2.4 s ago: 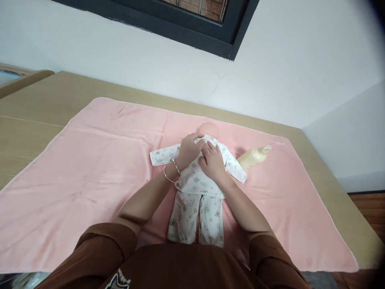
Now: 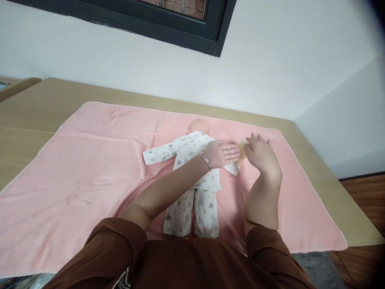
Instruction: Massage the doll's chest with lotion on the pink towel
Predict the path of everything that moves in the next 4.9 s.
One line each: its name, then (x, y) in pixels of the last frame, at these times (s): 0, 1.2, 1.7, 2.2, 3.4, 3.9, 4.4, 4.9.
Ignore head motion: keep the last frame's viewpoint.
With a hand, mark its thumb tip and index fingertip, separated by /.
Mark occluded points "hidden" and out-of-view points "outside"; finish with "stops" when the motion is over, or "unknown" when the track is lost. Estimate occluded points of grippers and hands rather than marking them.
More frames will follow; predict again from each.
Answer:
left hand: (227, 141)/(237, 144) (180, 132)/(200, 130) unknown
right hand: (249, 144)/(242, 140) (180, 195)/(182, 154) (197, 161)/(200, 133) (215, 159)/(214, 128) (200, 155)/(210, 128) (198, 146)/(203, 131) (196, 150)/(200, 139) (194, 153)/(198, 141)

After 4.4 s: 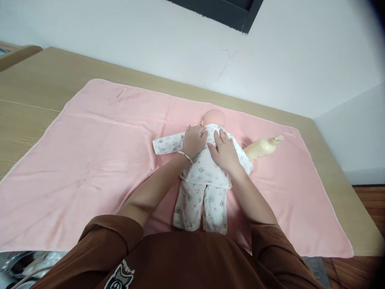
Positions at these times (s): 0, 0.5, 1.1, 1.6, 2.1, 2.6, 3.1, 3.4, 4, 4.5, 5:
left hand: (206, 131)/(208, 131) (204, 131)/(207, 133) (203, 131)/(207, 131) (203, 131)/(206, 134) (204, 132)/(207, 131) (210, 136)/(208, 131) stops
right hand: (210, 144)/(214, 132) (208, 146)/(212, 134) (205, 152)/(208, 137) (203, 150)/(207, 134) (217, 140)/(220, 132) (217, 138)/(219, 129) (217, 141)/(216, 141) (216, 138)/(217, 129) (217, 138)/(219, 129) (217, 139)/(215, 133) (218, 142)/(214, 137)

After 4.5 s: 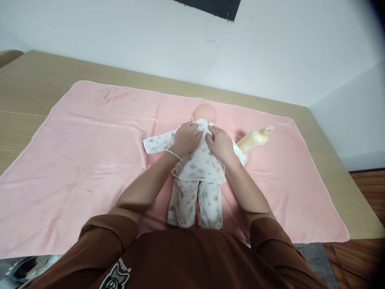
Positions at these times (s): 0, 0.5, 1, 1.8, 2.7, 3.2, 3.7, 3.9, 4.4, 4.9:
left hand: (200, 131)/(199, 129) (201, 133)/(202, 133) (201, 132)/(201, 126) (202, 132)/(204, 129) (200, 132)/(197, 136) (202, 136)/(204, 135) (201, 136)/(205, 131) (200, 135)/(201, 137) (203, 132)/(200, 127) (203, 132)/(201, 127)
right hand: (208, 134)/(206, 128) (208, 137)/(205, 132) (207, 134)/(209, 125) (208, 136)/(203, 132) (206, 136)/(205, 130) (206, 139)/(204, 136) (206, 139)/(205, 129) (207, 138)/(206, 137) (207, 135)/(208, 124) (207, 135)/(207, 124)

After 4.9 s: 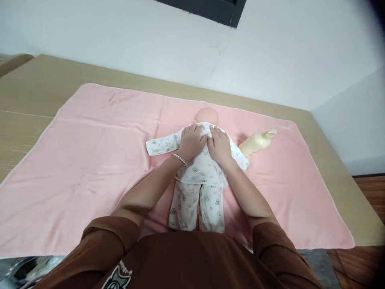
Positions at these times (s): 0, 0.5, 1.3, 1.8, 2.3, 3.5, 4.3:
left hand: (205, 135)/(203, 129) (205, 135)/(203, 130) (205, 135)/(204, 130) (204, 139)/(207, 137) (204, 139)/(206, 135) (203, 136)/(203, 129) (204, 135)/(203, 128)
right hand: (210, 137)/(210, 127) (210, 137)/(210, 128) (210, 137)/(209, 127) (211, 141)/(207, 137) (210, 139)/(206, 129) (209, 136)/(210, 127) (210, 136)/(210, 127)

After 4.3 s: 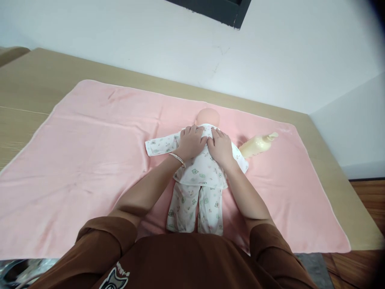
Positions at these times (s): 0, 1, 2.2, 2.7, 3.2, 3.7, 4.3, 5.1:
left hand: (204, 137)/(203, 129) (199, 131)/(201, 130) (222, 138)/(226, 137) (252, 133)/(258, 135) (250, 140)/(256, 143) (210, 136)/(218, 134) (204, 135)/(210, 132) (204, 127)/(228, 121)
right hand: (210, 137)/(211, 128) (202, 142)/(202, 130) (243, 149)/(243, 147) (286, 137)/(287, 121) (275, 137)/(266, 132) (221, 144)/(217, 148) (207, 147)/(210, 150) (207, 154)/(209, 127)

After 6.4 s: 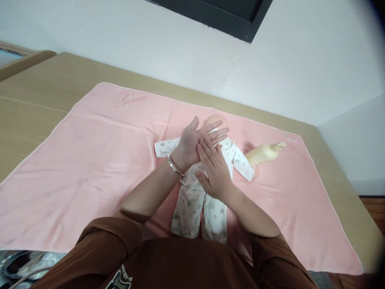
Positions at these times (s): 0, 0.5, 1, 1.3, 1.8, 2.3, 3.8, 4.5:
left hand: (199, 116)/(219, 120) (194, 115)/(214, 117) (207, 129)/(210, 137) (206, 131)/(210, 137) (207, 133)/(210, 138) (209, 134)/(212, 138) (212, 140)/(211, 135) (210, 139)/(207, 138)
right hand: (195, 172)/(197, 144) (196, 163)/(195, 145) (207, 153)/(211, 140) (211, 146)/(217, 134) (212, 148)/(220, 135) (207, 156)/(213, 140) (217, 143)/(222, 135) (217, 144)/(219, 137)

